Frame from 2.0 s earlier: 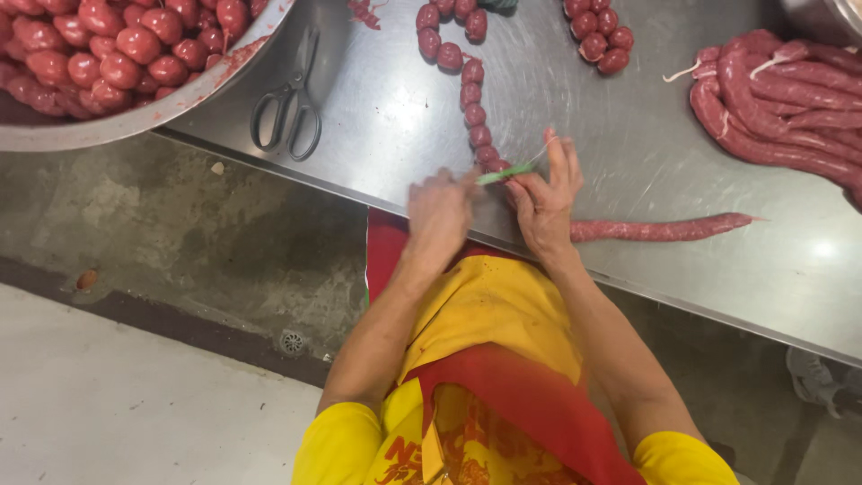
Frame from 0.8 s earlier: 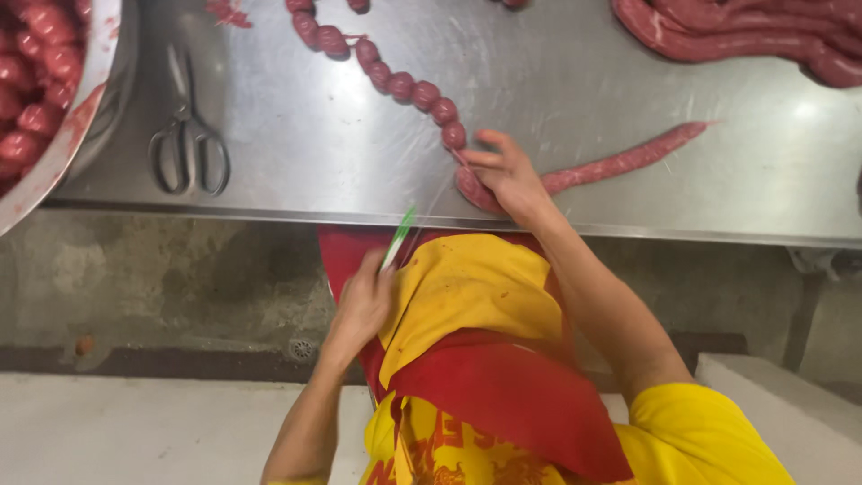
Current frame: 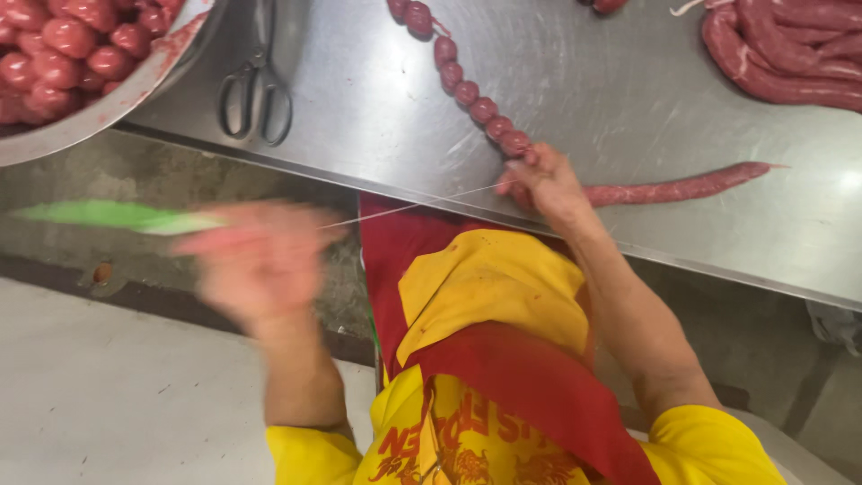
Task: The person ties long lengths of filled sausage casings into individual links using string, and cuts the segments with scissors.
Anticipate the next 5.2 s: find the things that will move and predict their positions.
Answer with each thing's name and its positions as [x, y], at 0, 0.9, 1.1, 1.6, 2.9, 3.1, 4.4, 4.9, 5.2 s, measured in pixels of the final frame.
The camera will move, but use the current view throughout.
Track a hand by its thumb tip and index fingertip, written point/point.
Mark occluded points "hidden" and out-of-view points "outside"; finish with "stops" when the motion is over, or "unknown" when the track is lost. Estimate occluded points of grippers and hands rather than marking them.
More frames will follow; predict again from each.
green and white string needle: [168, 220] [369, 97] stops
gray-handled scissors: [260, 74] [263, 72] [354, 129] [460, 181] [462, 183] [463, 183] [468, 185] [469, 181] [462, 193]
chain of tied sausage links: [446, 54] [423, 20] [433, 19] [435, 19] stops
long filled sausage casing: [626, 194] [624, 182] [627, 182] [625, 174] [622, 175] [623, 175] [624, 175] stops
left hand: [238, 230]/[273, 244] [277, 99]/[237, 64] [363, 136]/[363, 118] [466, 203]/[480, 183] [468, 204]/[478, 187] [468, 204]/[478, 183] [475, 207]/[472, 172] [471, 211]/[469, 169] [463, 231]/[462, 185]
right hand: [512, 159]/[521, 159] [501, 134]/[526, 82] [491, 122]/[500, 78] [491, 123]/[488, 96] [491, 118]/[489, 100] [492, 117]/[490, 100] [492, 116]/[489, 101] [490, 116]/[488, 100] [502, 140]/[508, 94]

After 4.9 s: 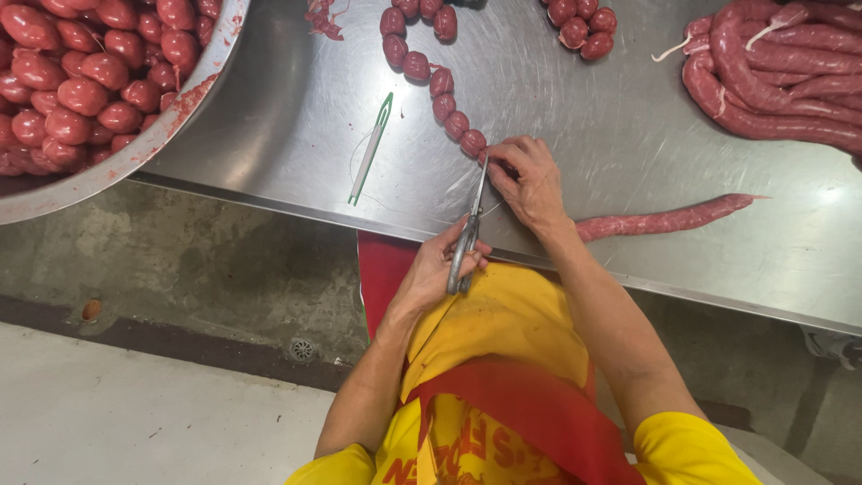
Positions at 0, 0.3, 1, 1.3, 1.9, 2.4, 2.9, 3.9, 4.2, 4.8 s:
green and white string needle: [370, 148] [370, 148] [370, 148] [370, 148] [370, 148] [370, 148] [370, 148] [370, 148] [350, 122] [314, 150]
gray-handled scissors: [470, 229] [464, 242] [487, 243] [486, 241] [485, 238] [476, 245] [469, 265] [278, 104] [250, 100] [250, 100]
chain of tied sausage links: [439, 78] [442, 79] [444, 82] [441, 83] [441, 81] [443, 82] [438, 82] [401, 23] [384, 68] hidden
long filled sausage casing: [622, 225] [626, 227] [624, 228] [622, 227] [620, 226] [622, 227] [634, 222] [590, 203] stops
left hand: [474, 258]/[469, 215] [466, 278]/[462, 231] [493, 269]/[490, 231] [494, 267]/[494, 227] [495, 261]/[493, 224] [481, 275]/[477, 232] [467, 299]/[471, 249] [279, 133]/[253, 96] [350, 141]/[330, 124] [328, 192]/[332, 167]
right hand: [489, 167]/[487, 153] [502, 190]/[507, 149] [513, 179]/[514, 161] [512, 177]/[512, 163] [510, 177]/[510, 163] [518, 181]/[528, 156] [523, 197]/[512, 188] [408, 92]/[411, 72] [404, 88]/[400, 80] [321, 96]/[287, 79]

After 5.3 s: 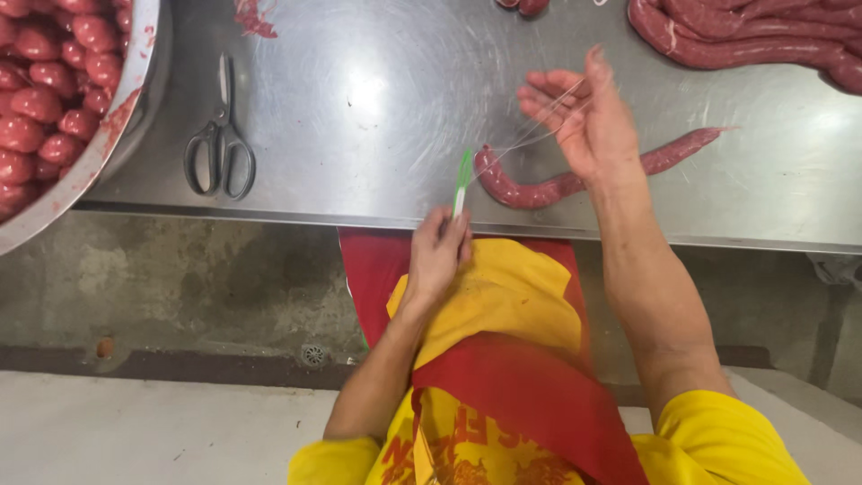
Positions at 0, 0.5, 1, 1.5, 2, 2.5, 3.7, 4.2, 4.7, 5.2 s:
green and white string needle: [461, 197] [461, 243] [370, 299] [468, 358] [280, 340] [440, 133] [387, 259] outside [308, 215] [645, 66]
long filled sausage casing: [579, 181] [579, 181] [585, 182] [590, 175] [579, 179] [587, 175] [539, 180] [539, 174] [527, 177] [504, 171]
left hand: [462, 216]/[467, 220] [453, 253]/[452, 242] [379, 318]/[384, 304] [474, 358]/[494, 352] [313, 340]/[322, 324] [437, 142]/[434, 143] [418, 251]/[425, 243] [260, 484]/[297, 439] [308, 248]/[320, 238] [629, 115]/[633, 89]
right hand: [598, 58]/[557, 75] [510, 100]/[512, 109] [478, 199]/[499, 169] [483, 167]/[494, 166] [477, 161]/[482, 158] [502, 194]/[504, 172] [436, 195]/[453, 176] [434, 193]/[442, 183] [477, 166]/[487, 144] [445, 199]/[442, 170]

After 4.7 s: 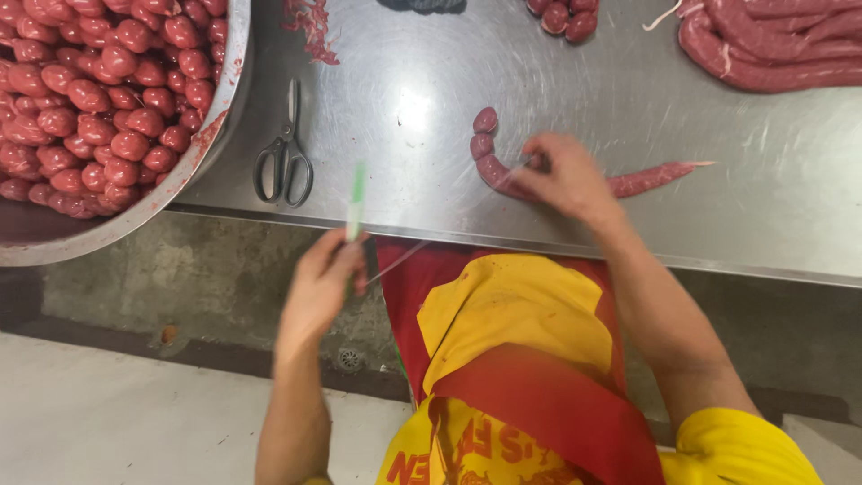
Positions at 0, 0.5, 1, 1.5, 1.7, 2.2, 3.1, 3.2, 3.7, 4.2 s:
green and white string needle: [356, 216] [694, 81] [417, 153] [598, 85] [397, 170] [423, 196] [374, 206] [428, 217] [537, 109] [446, 196]
long filled sausage casing: [572, 190] [542, 184] [553, 195] [507, 198] [541, 192] [544, 189] [523, 177] [530, 178] [516, 188] [504, 182]
left hand: [353, 246]/[365, 238] [674, 130]/[680, 104] [411, 169]/[415, 166] [568, 143]/[573, 109] [378, 195]/[383, 162] [441, 197]/[443, 187] [365, 241]/[361, 204] [410, 246]/[411, 215] [531, 127]/[525, 120] [435, 212]/[438, 183]
right hand: [519, 177]/[530, 156] [485, 207]/[484, 179] [481, 205]/[477, 185] [482, 197]/[479, 172] [490, 210]/[475, 180] [468, 202]/[486, 179] [501, 168]/[511, 157] [496, 202]/[505, 170] [492, 204]/[487, 171] [485, 196]/[471, 183]

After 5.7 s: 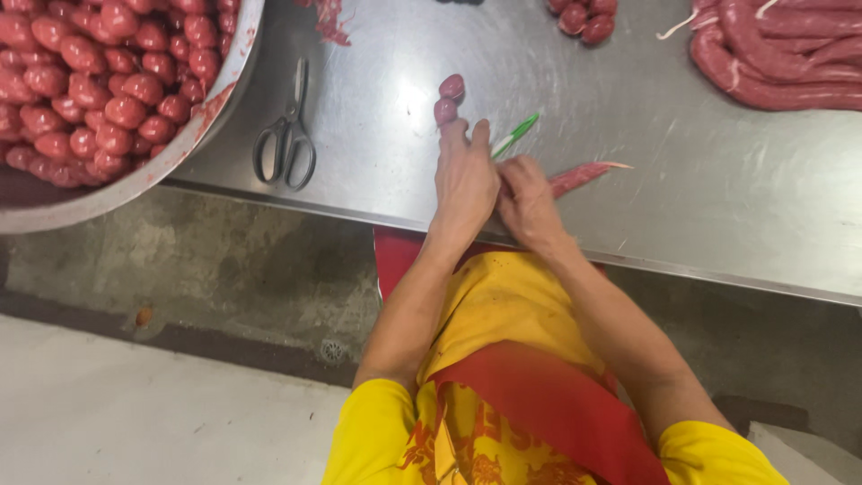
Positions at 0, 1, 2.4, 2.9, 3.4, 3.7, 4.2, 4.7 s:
green and white string needle: [506, 143] [500, 209] [522, 133] [425, 210] [511, 293] [484, 237] [344, 230] [342, 298]
long filled sausage casing: [505, 189] [485, 185] [479, 182] [478, 189] [477, 187] [471, 181] [478, 162] [489, 130]
left hand: [482, 162]/[481, 126] [496, 217]/[500, 201] [512, 146]/[509, 140] [458, 191]/[457, 184] [505, 291]/[516, 280] [487, 244]/[497, 241] [347, 235]/[344, 228] [358, 301]/[365, 297]
right hand: [489, 193]/[492, 167] [480, 190]/[485, 178] [489, 211]/[491, 171] [492, 205]/[486, 183] [478, 205]/[493, 193] [476, 204]/[488, 184] [489, 187]/[506, 175] [495, 157]/[488, 167]

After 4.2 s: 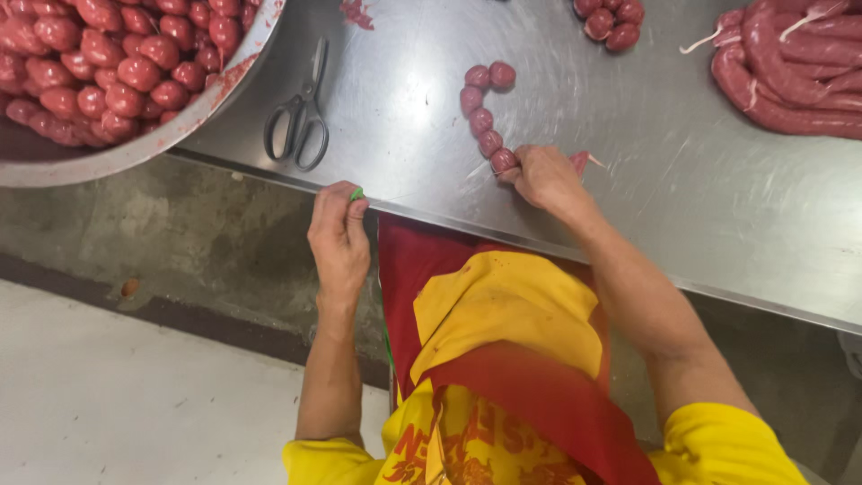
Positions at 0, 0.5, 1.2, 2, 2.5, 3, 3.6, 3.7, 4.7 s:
green and white string needle: [356, 197] [339, 272] [531, 217] [461, 157] [544, 221] [207, 226] [378, 234] [439, 247] [207, 209]
long filled sausage casing: [493, 145] [509, 113] [481, 136] [479, 137] [466, 142] [477, 124] [477, 129] [465, 129] [477, 116]
left hand: [359, 201]/[356, 194] [355, 276]/[362, 273] [510, 213]/[523, 197] [441, 188]/[444, 168] [532, 230]/[535, 212] [237, 230]/[256, 227] [381, 247]/[389, 237] [436, 258]/[440, 249] [281, 198]/[295, 199]
right hand: [501, 171]/[519, 161] [512, 141]/[503, 150] [495, 156]/[493, 163] [495, 160]/[495, 152] [487, 158]/[478, 167] [480, 153]/[486, 149] [492, 146]/[487, 150] [494, 152]/[489, 142] [474, 138]/[486, 138]

